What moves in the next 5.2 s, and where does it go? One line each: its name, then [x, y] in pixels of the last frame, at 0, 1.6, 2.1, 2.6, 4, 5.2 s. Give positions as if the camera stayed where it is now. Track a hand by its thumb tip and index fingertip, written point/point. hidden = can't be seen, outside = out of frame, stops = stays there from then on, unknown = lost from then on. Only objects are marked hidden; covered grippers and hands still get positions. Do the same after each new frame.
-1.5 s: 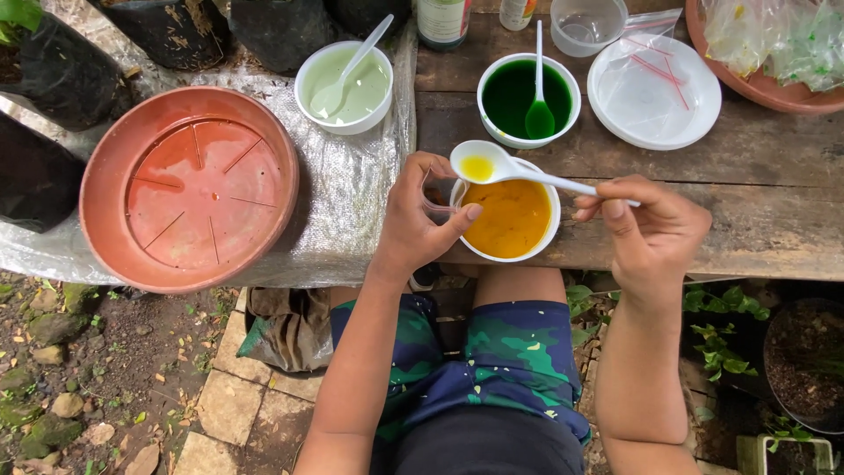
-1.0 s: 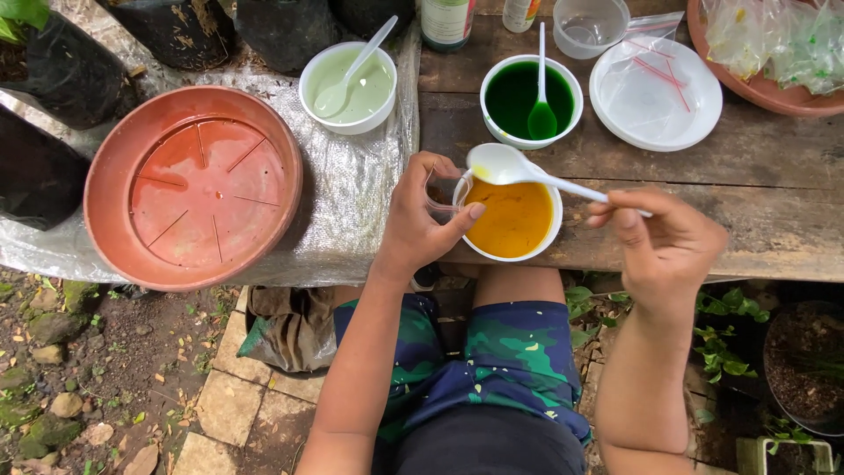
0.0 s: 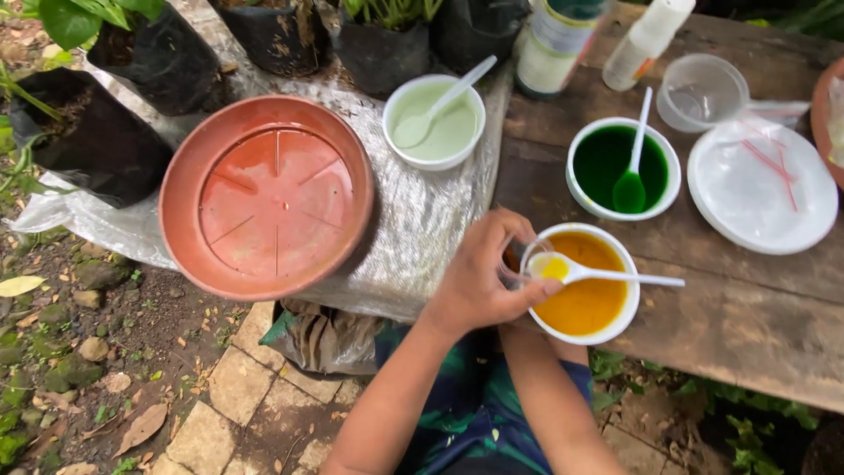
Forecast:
white plastic spoon: [604, 274] [604, 274] [604, 274] [604, 274] [605, 297] [629, 289]
left hand: [559, 292]/[520, 250] [552, 279]/[528, 246] [553, 271]/[520, 239] [550, 273]/[517, 240] [558, 281]/[526, 245] [562, 286]/[535, 242]
right hand: [452, 270]/[453, 280] [475, 395]/[486, 404] unknown

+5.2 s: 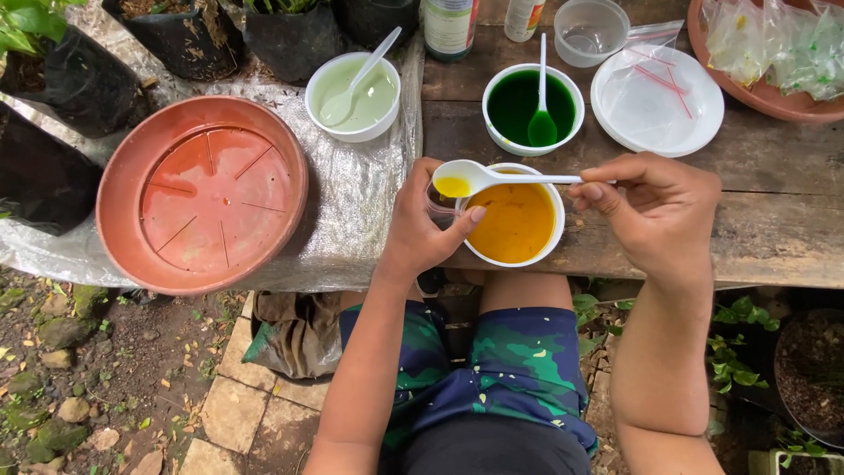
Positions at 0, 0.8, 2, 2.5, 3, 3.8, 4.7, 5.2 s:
white plastic spoon: [514, 178] [558, 186] [536, 201] stops
right hand: [581, 186]/[585, 172] [619, 192]/[616, 186] [598, 208]/[593, 202] stops

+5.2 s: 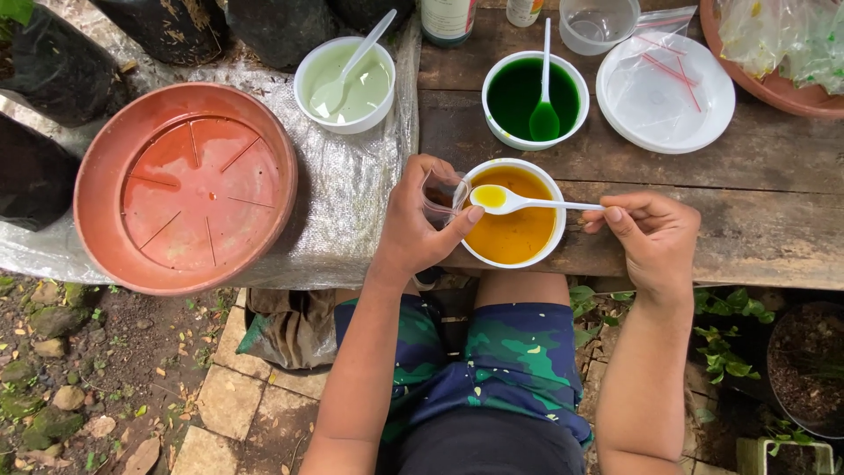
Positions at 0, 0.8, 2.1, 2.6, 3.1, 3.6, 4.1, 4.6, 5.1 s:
white plastic spoon: [539, 203] [546, 202] [552, 193] [532, 176] [521, 190] [544, 200] [538, 199] stops
right hand: [606, 205]/[601, 199] [612, 207]/[607, 199] [622, 205]/[618, 197] [611, 204]/[616, 190] [612, 205]/[604, 204] [610, 198]/[609, 190] [599, 204]/[601, 190] stops

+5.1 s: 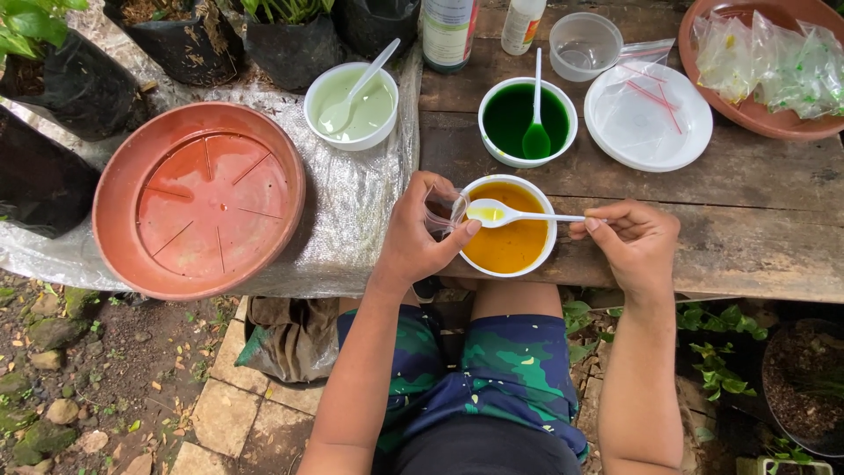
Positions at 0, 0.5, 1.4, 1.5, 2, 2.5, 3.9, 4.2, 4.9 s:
white plastic spoon: [530, 215] [530, 216] [534, 216] [534, 213] [533, 212] [544, 201] [555, 189] [543, 201] [544, 201]
small clear zip bag: [444, 212] [445, 212] [444, 212] [445, 212] [444, 212] [444, 212] [397, 244] [289, 295] [281, 310]
left hand: [477, 224]/[445, 198] [477, 225]/[445, 199] [479, 225]/[445, 199] [478, 225]/[446, 199] [479, 224]/[445, 198] [476, 224]/[445, 197] [414, 243]/[404, 210] [228, 306]/[307, 244] [278, 339]/[311, 247]
right hand: [586, 219]/[589, 207] [586, 219]/[590, 209] [593, 220]/[594, 209] [593, 219]/[594, 208] [594, 216]/[593, 206] [607, 211]/[605, 203] [620, 199]/[619, 195] [599, 207]/[597, 206] [590, 211]/[594, 203]

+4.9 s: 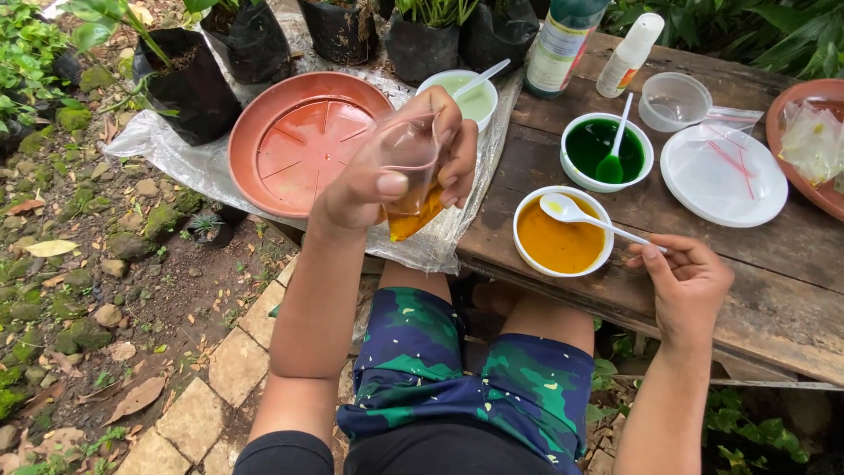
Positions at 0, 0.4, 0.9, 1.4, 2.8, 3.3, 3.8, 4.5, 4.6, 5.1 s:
small clear zip bag: [410, 177] [483, 188] [513, 198] [516, 202] stops
left hand: [412, 184]/[438, 147] [507, 194]/[492, 168] [534, 205]/[515, 188] [540, 215]/[518, 193] [540, 221]/[522, 191] [541, 222]/[518, 193] stops
right hand: [644, 242]/[649, 237] [640, 237]/[647, 219] [655, 234]/[649, 226] [674, 236]/[667, 229] [692, 229]/[677, 229] [664, 243]/[654, 239] stops

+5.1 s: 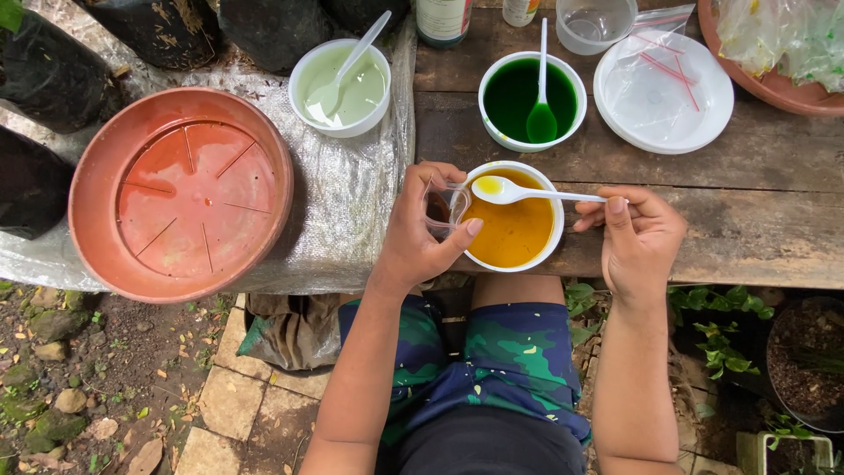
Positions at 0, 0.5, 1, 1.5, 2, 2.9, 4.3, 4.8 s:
white plastic spoon: [545, 194] [545, 195] [544, 194] [545, 195] [546, 195] [550, 185] [535, 200] [522, 218]
small clear zip bag: [447, 208] [447, 209] [447, 208] [447, 208] [447, 209] [446, 208] [413, 211] [385, 246]
left hand: [478, 222]/[441, 194] [479, 223]/[441, 194] [479, 221]/[443, 193] [479, 221]/[442, 193] [479, 221]/[442, 193] [477, 219]/[452, 180] [442, 216]/[415, 189] [435, 274]/[383, 220]
right hand: [617, 196]/[605, 188] [613, 195]/[603, 187] [614, 194]/[602, 186] [616, 194]/[604, 188] [616, 196]/[604, 188] [637, 197]/[620, 189] [606, 199]/[601, 194] [526, 278]/[565, 227]

